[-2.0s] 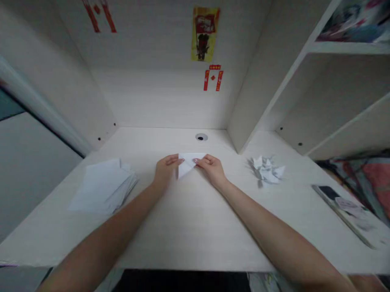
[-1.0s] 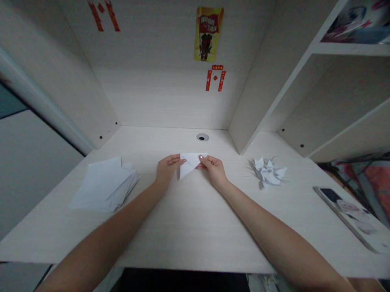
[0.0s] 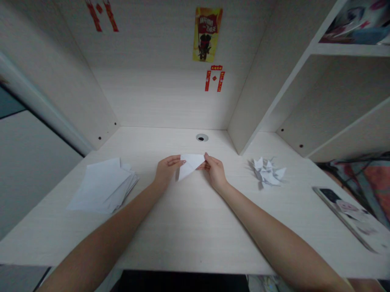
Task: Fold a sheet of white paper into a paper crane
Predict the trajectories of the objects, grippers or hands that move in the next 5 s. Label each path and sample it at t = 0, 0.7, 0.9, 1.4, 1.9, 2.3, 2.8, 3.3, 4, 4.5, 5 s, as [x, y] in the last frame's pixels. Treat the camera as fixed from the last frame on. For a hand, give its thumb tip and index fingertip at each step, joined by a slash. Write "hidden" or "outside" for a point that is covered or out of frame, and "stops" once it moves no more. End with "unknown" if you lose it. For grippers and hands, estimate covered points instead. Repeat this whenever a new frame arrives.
white folded paper sheet: [190, 163] [190, 159] [191, 158] [186, 162] [181, 162] [177, 161] [176, 160] [177, 159] [182, 165] stops
left hand: [186, 162]/[182, 158] [186, 162]/[183, 159] [189, 166]/[187, 161] [188, 164]/[188, 167] [181, 159]/[185, 162] [176, 154]/[179, 157] [174, 153]/[178, 154] [175, 154]/[179, 154] [189, 165]/[188, 162] [184, 160]/[183, 160] [167, 152]/[171, 150]
right hand: [205, 153]/[201, 162] [193, 164]/[196, 171] [197, 161]/[196, 165] [192, 166]/[192, 168] [188, 169]/[186, 165] [189, 168]/[187, 162] [195, 164]/[194, 157] [206, 156]/[203, 152] [194, 165]/[191, 167] [192, 167]/[189, 168] [195, 165]/[192, 167]

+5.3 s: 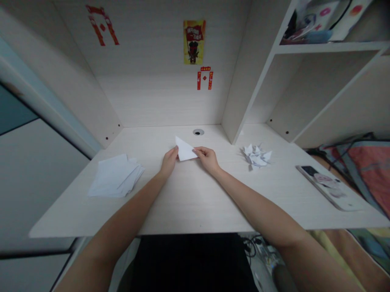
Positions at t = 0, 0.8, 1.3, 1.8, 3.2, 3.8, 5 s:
left hand: [179, 147]/[185, 150] [184, 151]/[184, 159] [183, 157]/[182, 168] [180, 153]/[183, 160] [180, 151]/[183, 156] [177, 149]/[181, 150] [184, 153]/[179, 150]
right hand: [195, 151]/[192, 151] [192, 152]/[189, 152] [192, 154]/[190, 155] [186, 160]/[187, 147] [196, 149]/[195, 146] [195, 155]/[188, 147] [190, 152]/[192, 156]

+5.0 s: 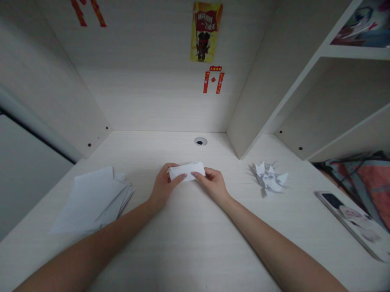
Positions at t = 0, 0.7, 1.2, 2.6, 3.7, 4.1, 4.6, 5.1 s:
left hand: [186, 176]/[179, 169] [185, 174]/[183, 172] [186, 175]/[183, 176] [188, 178]/[186, 178] [187, 175]/[185, 175] [186, 175]/[184, 175] [188, 178]/[184, 172] [189, 178]/[188, 178]
right hand: [194, 175]/[195, 177] [197, 172]/[206, 171] [197, 172]/[206, 172] [190, 179]/[191, 174] [199, 171]/[194, 179] [198, 171]/[194, 171] [191, 180]/[190, 180] [192, 177]/[192, 180]

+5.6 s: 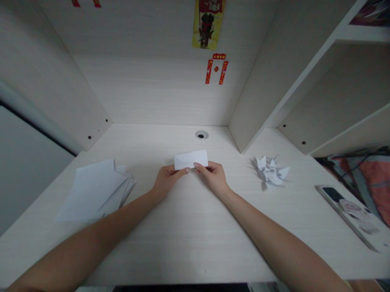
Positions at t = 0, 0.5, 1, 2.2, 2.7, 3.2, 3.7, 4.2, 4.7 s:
white folded paper sheet: [191, 160] [194, 158] [198, 164] [190, 168] [190, 165] [192, 163] [190, 161] [189, 160] [192, 157]
left hand: [189, 171]/[189, 171] [186, 167]/[191, 173] [185, 165]/[192, 169] [188, 170]/[194, 170] [183, 164]/[184, 173] [182, 163]/[184, 167] stops
right hand: [196, 165]/[197, 173] [201, 161]/[201, 170] [205, 158]/[204, 168] [189, 180]/[191, 157] [200, 166]/[193, 169] [203, 161]/[200, 162] [208, 163]/[199, 160] [197, 168]/[198, 160] [201, 164]/[203, 165]

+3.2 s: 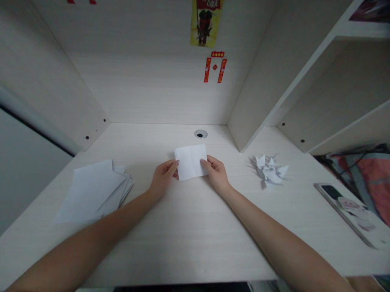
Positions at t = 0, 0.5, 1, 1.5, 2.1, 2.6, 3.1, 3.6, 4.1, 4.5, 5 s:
right hand: [202, 160]/[199, 162] [207, 163]/[199, 160] [196, 167]/[197, 160] [200, 164]/[202, 164] [200, 161]/[205, 159] stops

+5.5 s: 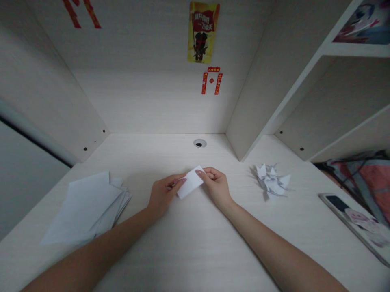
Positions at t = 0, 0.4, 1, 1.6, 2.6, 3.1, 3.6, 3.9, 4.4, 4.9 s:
left hand: [184, 181]/[186, 176] [186, 182]/[185, 174] [184, 179]/[185, 181] [185, 182]/[185, 185] [190, 186]/[181, 195] [191, 188]/[181, 197] [187, 182]/[187, 183] [182, 177]/[178, 189] stops
right hand: [199, 172]/[198, 175] [198, 173]/[199, 174] [190, 181]/[195, 187] [192, 181]/[196, 185] [199, 174]/[198, 175] [209, 165]/[207, 168] [193, 181]/[192, 183] [192, 181]/[193, 185] [191, 181]/[192, 184] [190, 182]/[193, 189]

